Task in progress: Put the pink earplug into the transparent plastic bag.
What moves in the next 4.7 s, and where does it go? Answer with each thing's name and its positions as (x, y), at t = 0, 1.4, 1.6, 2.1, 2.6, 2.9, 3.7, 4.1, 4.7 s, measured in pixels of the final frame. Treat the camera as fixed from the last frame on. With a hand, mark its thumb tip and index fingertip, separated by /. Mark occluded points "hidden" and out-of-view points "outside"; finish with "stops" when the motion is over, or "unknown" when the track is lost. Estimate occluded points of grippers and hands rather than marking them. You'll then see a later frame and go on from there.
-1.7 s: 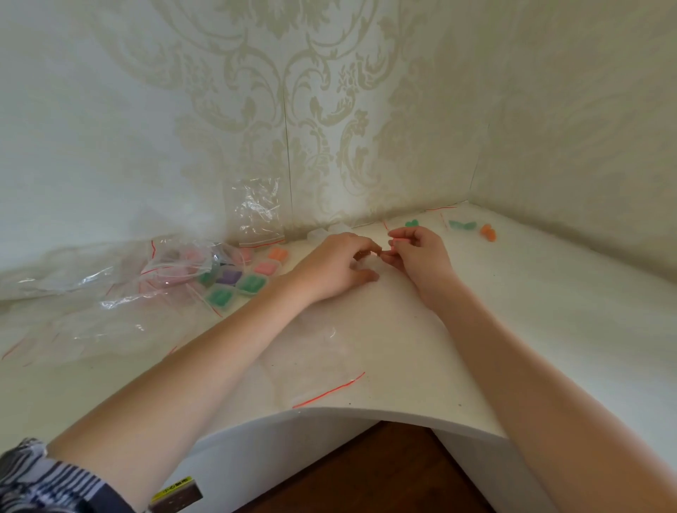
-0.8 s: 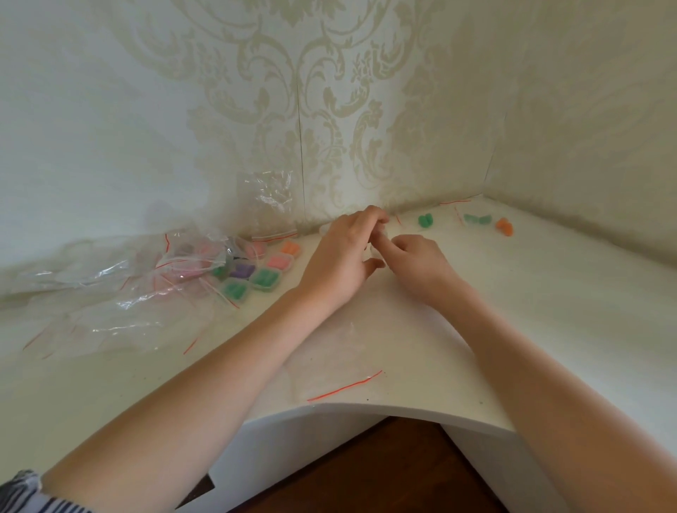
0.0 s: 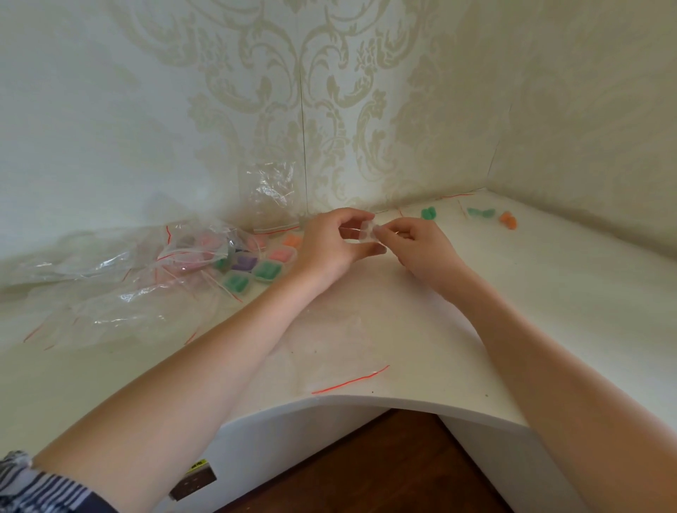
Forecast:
small clear plastic case: (366, 231) (377, 221) (377, 220) (389, 219) (386, 223) (387, 227) (383, 235) stops
pink earplugs: hidden hidden hidden hidden hidden (404, 220) (379, 231) (373, 229) (379, 231)
left hand: (386, 243)/(374, 217) (367, 217)/(378, 218) (373, 216)/(387, 215) (382, 231)/(387, 218) (378, 238)/(375, 223) (380, 239)/(389, 227) (379, 238)/(386, 234) (378, 245)/(380, 235) (381, 236)/(378, 229)
right hand: (373, 222)/(372, 236) (373, 215)/(376, 216) (376, 216)/(381, 220) (418, 207)/(404, 205) (410, 213)/(396, 203) (381, 215)/(399, 218) (411, 227)/(388, 214) (394, 212)/(398, 207) (388, 220)/(386, 216)

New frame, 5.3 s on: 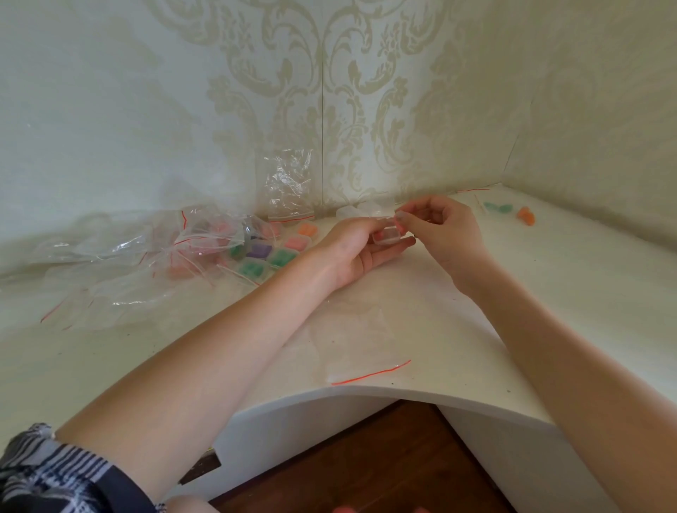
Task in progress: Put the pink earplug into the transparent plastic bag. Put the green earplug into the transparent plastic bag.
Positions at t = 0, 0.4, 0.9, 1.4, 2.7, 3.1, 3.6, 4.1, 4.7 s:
small clear plastic case: (388, 232) (390, 233) (387, 235) (390, 230) hidden hidden (316, 236) stops
pink earplugs: (388, 231) (391, 234) (387, 236) (390, 232) hidden hidden (316, 236) stops
small clear plastic case: hidden hidden hidden hidden (368, 216) (373, 211) (383, 241) (418, 267) (419, 271)
green earplugs: (448, 204) (448, 204) (448, 204) (448, 204) (448, 204) (448, 204) (446, 203) (450, 212) (402, 225)
clear zip bag with red seal: hidden hidden hidden hidden (436, 205) (436, 205) (437, 204) (445, 206) (409, 208)
left hand: (394, 227)/(406, 226) (397, 236)/(407, 227) (387, 246)/(405, 228) (382, 202)/(404, 227) (328, 219)/(336, 220) (365, 236)/(379, 213) (390, 246)/(389, 227) (419, 279)/(426, 249) (397, 227)/(397, 216)
right hand: (400, 213)/(400, 210) (394, 220)/(395, 215) (389, 222)/(395, 221) (420, 196)/(395, 211) (422, 225)/(409, 222) (440, 225)/(425, 219) (467, 228)/(451, 199) (455, 224)/(443, 221) (433, 198)/(408, 211)

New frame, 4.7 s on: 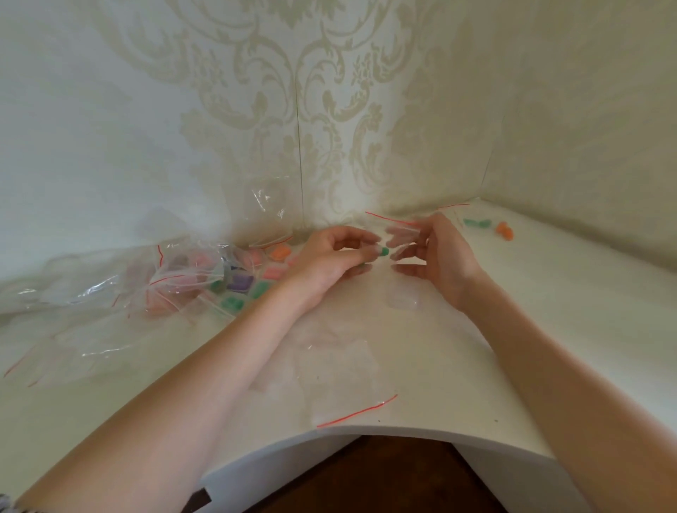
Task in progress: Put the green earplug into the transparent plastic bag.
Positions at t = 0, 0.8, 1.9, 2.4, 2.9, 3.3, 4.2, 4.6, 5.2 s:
green earplugs: (383, 252) (373, 229) hidden hidden hidden hidden (366, 223) (367, 225) (373, 232)
left hand: (379, 251)/(378, 240) (375, 230)/(367, 223) (371, 229)/(370, 249) (376, 223)/(367, 242) (385, 217)/(386, 245) (374, 231)/(366, 254) (344, 212)/(339, 220) (368, 229)/(360, 241) (362, 234)/(353, 244)
right hand: (413, 222)/(389, 235) (404, 225)/(409, 225) (391, 230)/(392, 237) (393, 227)/(399, 239) (389, 225)/(391, 237) (391, 233)/(390, 238) (389, 236)/(384, 207) (372, 228)/(364, 207) (367, 237)/(362, 219)

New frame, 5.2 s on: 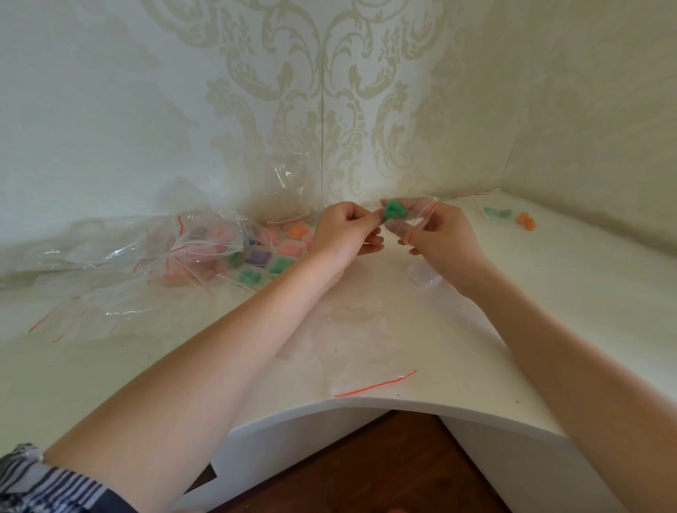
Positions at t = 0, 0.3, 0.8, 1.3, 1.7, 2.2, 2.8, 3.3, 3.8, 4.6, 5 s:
small clear plastic case: (424, 273) (424, 273) (424, 273) (424, 273) (419, 270) (383, 227) (403, 219) (390, 229) (398, 231) (394, 227) (384, 227)
green earplugs: (395, 210) (401, 205) (440, 227) (434, 230) (430, 232) (424, 235) (431, 230) (437, 227) (403, 227) (387, 226) (376, 227)
clear zip bag with red seal: (407, 215) (404, 213) (324, 190) (307, 203) (294, 214) stops
left hand: (382, 214)/(373, 224) (369, 206)/(367, 214) (285, 185)/(293, 168) (326, 174)/(328, 163) (424, 281)/(428, 253) (394, 242)/(394, 209) (400, 236)/(399, 208) (399, 248)/(398, 218) (407, 249)/(400, 218) (391, 227)/(390, 216) (372, 230)/(382, 217)
right hand: (387, 216)/(383, 198) (398, 203)/(395, 198) (447, 234)/(431, 228) (448, 238)/(431, 233) (448, 216)/(426, 234) (387, 226)/(391, 247) (435, 209)/(412, 218) (444, 217)/(435, 207) (400, 205)/(412, 225) (435, 221)/(410, 208) (411, 204)/(424, 208)

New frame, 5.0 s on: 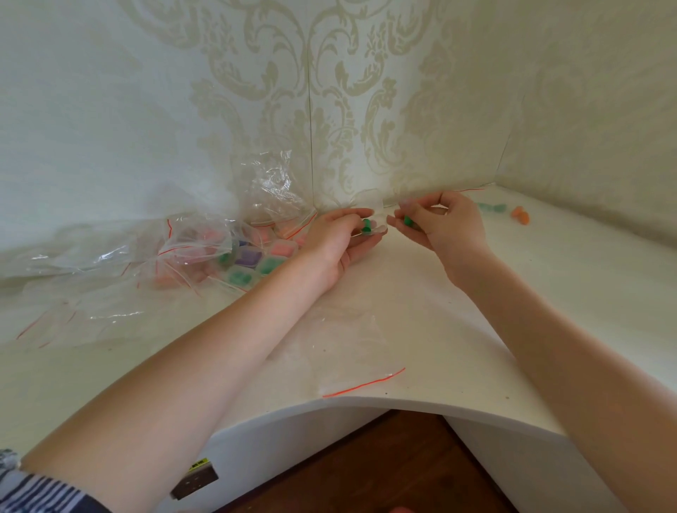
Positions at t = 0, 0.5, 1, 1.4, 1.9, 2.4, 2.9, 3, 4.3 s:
small clear plastic case: (374, 224) (397, 228) (387, 227) (383, 228) (380, 225) (381, 228) (381, 228) (381, 228) (358, 208)
green earplugs: (367, 225) (395, 229) (385, 226) (386, 223) (377, 224) (381, 227) (381, 228) (380, 228) (359, 208)
left hand: (363, 228)/(373, 215) (389, 231)/(399, 218) (384, 225)/(386, 214) (380, 225)/(383, 216) (375, 227)/(379, 213) (379, 229)/(381, 218) (379, 228)/(381, 217) (379, 228)/(381, 216) (347, 211)/(350, 188)
right hand: (401, 200)/(414, 204) (393, 202)/(407, 223) (394, 209)/(388, 214) (398, 207)/(396, 206) (387, 220)/(387, 212) (398, 226)/(380, 220) (391, 218)/(382, 214) (386, 221)/(379, 215) (398, 206)/(405, 199)

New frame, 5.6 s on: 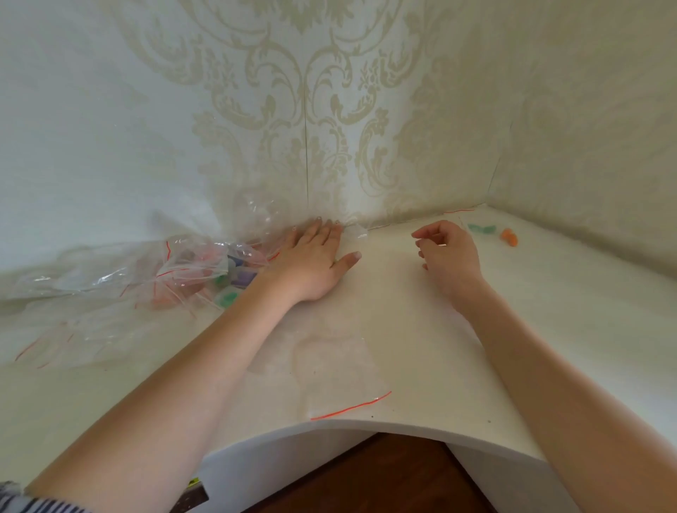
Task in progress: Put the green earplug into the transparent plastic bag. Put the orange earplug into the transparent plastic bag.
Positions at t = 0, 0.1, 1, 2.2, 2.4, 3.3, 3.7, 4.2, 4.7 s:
clear zip bag with red seal: (280, 235) (273, 241) (276, 253) (139, 211) (150, 218) stops
clear zip bag with red seal: (259, 212) (259, 212) hidden (170, 181) (212, 196) stops
small clear plastic case: hidden hidden hidden hidden (408, 272) (425, 286) (417, 287) stops
clear zip bag with orange earplugs: (509, 237) (509, 237) (509, 237) (509, 237) (509, 237) (473, 234) (398, 251) (417, 209) (382, 253)
left hand: (355, 252)/(337, 221) (355, 256)/(335, 226) (413, 258)/(413, 226) (213, 235)/(238, 223) (271, 228)/(291, 218) (420, 270)/(420, 235) (378, 238)/(378, 233) (386, 223)/(373, 233) (376, 219)/(373, 241)
right hand: (424, 243)/(412, 236) (427, 248)/(415, 237) (426, 244)/(418, 231) (393, 242)/(380, 236) (422, 224)/(410, 215) (495, 213)/(483, 220) (409, 226)/(399, 225) (437, 196)/(435, 200) (379, 239)/(390, 241)

